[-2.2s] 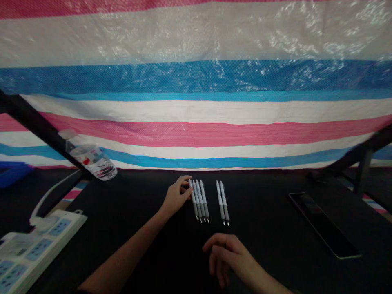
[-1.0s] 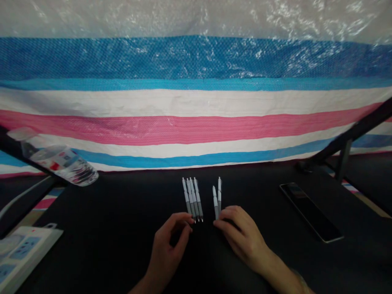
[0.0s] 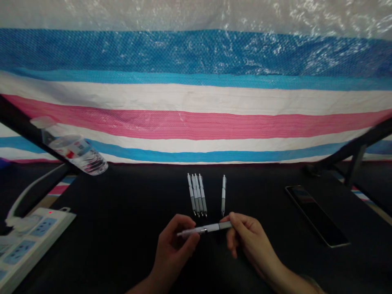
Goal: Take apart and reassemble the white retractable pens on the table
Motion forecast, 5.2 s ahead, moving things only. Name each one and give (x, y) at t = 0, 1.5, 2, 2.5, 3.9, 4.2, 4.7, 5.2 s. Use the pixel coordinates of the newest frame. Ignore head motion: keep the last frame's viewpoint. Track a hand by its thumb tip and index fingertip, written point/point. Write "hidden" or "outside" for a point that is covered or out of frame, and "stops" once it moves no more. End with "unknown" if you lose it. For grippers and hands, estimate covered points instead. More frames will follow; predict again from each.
left hand: (197, 230)/(193, 230) (187, 230)/(186, 234) (186, 227)/(184, 232) stops
right hand: (229, 210)/(219, 226) (230, 221)/(228, 246) (229, 225)/(227, 241) (228, 221)/(228, 241) (230, 231)/(227, 231) (229, 229)/(224, 244) (226, 230)/(226, 247) (225, 233)/(220, 243)

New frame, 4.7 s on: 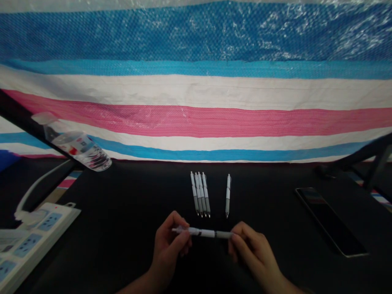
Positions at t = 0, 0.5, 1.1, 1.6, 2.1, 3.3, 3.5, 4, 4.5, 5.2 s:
white retractable pen with grey grip: (206, 233) (205, 232) (205, 230) (196, 221) (197, 223) (192, 211) (189, 199) (191, 192) stops
white retractable pen with grey grip: (228, 195) (228, 195) (228, 195) (228, 195) (228, 195) (228, 195) (228, 195) (228, 195) (228, 195) (245, 222)
left hand: (189, 228)/(185, 231) (189, 227)/(185, 230) (194, 223)/(192, 223) (196, 213)/(194, 197) (198, 212)/(191, 192) (193, 198)/(184, 180) (190, 189)/(185, 172) (189, 190)/(190, 178) (199, 226)/(205, 216) (194, 233)/(202, 216)
right hand: (230, 234)/(230, 250) (229, 237)/(223, 246) (227, 229)/(232, 259) (220, 238)/(209, 237) (219, 239)/(209, 238) (219, 239)/(210, 239) (219, 240)/(210, 239) (224, 235)/(216, 232) (231, 222)/(219, 215) (254, 233)/(256, 233)

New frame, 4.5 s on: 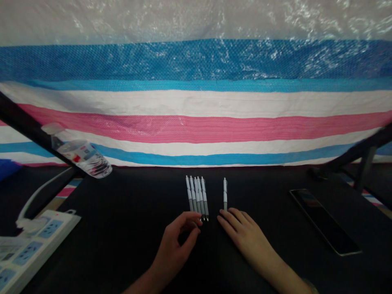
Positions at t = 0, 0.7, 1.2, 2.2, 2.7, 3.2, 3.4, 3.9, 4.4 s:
white retractable pen with grey grip: (225, 198) (241, 223) (211, 235) (209, 237) (206, 232) (205, 232) (205, 233) (203, 229) (203, 225)
left hand: (198, 228)/(203, 218) (193, 236)/(200, 219) (199, 235)/(198, 231) (195, 237)/(192, 239) (190, 227)/(188, 233) (189, 226)/(187, 232) (189, 227)/(187, 232) (186, 225)/(184, 230) (179, 219)/(177, 226)
right hand: (229, 225)/(217, 218) (249, 233)/(251, 232) (232, 227)/(228, 234) (225, 234)/(222, 236) (232, 225)/(229, 249) (228, 229)/(230, 241) (231, 223)/(233, 251) (228, 229)/(229, 234) (245, 223)/(246, 226)

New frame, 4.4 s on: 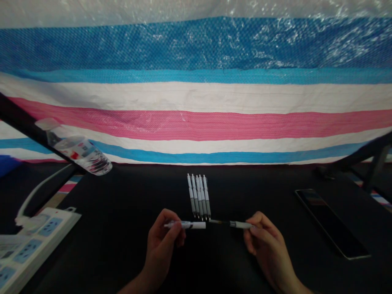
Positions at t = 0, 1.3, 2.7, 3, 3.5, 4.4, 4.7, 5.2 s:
white retractable pen with grey grip: (205, 225) (204, 238) (193, 223) (193, 227) (190, 220) (183, 203) (191, 198) (191, 198)
left hand: (180, 219)/(179, 226) (198, 235)/(191, 237) (195, 218)/(191, 198) (196, 218)/(190, 196) (192, 213)/(182, 189) (183, 199)/(174, 180) (185, 206)/(186, 189) (189, 215)/(200, 203)
right hand: (249, 224)/(250, 227) (230, 238)/(227, 244) (217, 260)/(208, 253) (219, 260)/(207, 253) (217, 255)/(208, 250) (217, 248)/(209, 245) (223, 236)/(213, 232) (228, 225)/(218, 208)

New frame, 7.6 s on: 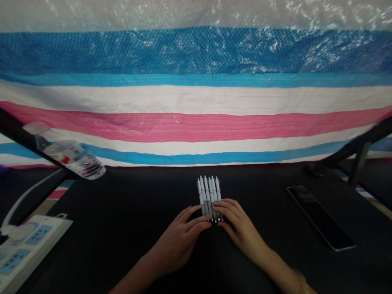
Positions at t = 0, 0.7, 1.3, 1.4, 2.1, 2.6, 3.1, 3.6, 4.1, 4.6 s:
left hand: (195, 234)/(213, 228) (191, 235)/(211, 223) (191, 233)/(212, 223) (191, 233)/(212, 223) (192, 233)/(211, 222) (192, 232)/(209, 219) (193, 228)/(205, 211) (203, 227)/(208, 200) (201, 217)/(209, 206) (203, 215)/(209, 204)
right hand: (221, 220)/(211, 210) (265, 222)/(264, 231) (335, 236)/(339, 261) (334, 235)/(340, 262) (332, 236)/(340, 263) (317, 236)/(330, 267) (220, 231)/(215, 189) (215, 227)/(208, 197) (212, 222)/(206, 201) (213, 215)/(205, 200)

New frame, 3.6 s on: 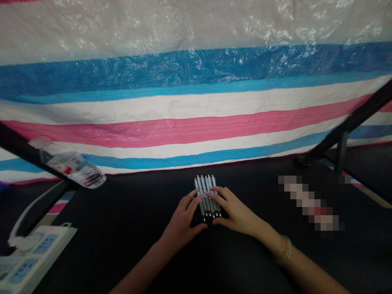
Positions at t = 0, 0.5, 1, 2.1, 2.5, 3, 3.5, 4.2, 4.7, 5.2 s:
white retractable pen with grey grip: (200, 198) (197, 195) (197, 194) (197, 206) (204, 210) (199, 214) (199, 216) (199, 216) (194, 217) (193, 218)
left hand: (203, 223)/(206, 197) (200, 214)/(207, 202) (202, 212)/(207, 201) (198, 212)/(204, 212) (195, 202)/(192, 189) (200, 208)/(200, 208) (199, 208)/(200, 207) (198, 207)/(199, 206) (190, 199)/(189, 198) (188, 199)/(187, 200)
right hand: (213, 222)/(205, 194) (211, 218)/(204, 199) (211, 211)/(203, 198) (212, 210)/(212, 224) (208, 226)/(208, 238) (203, 235)/(203, 246) (205, 241)/(199, 240) (205, 240)/(200, 242) (205, 265)/(208, 254) (206, 270)/(208, 256)

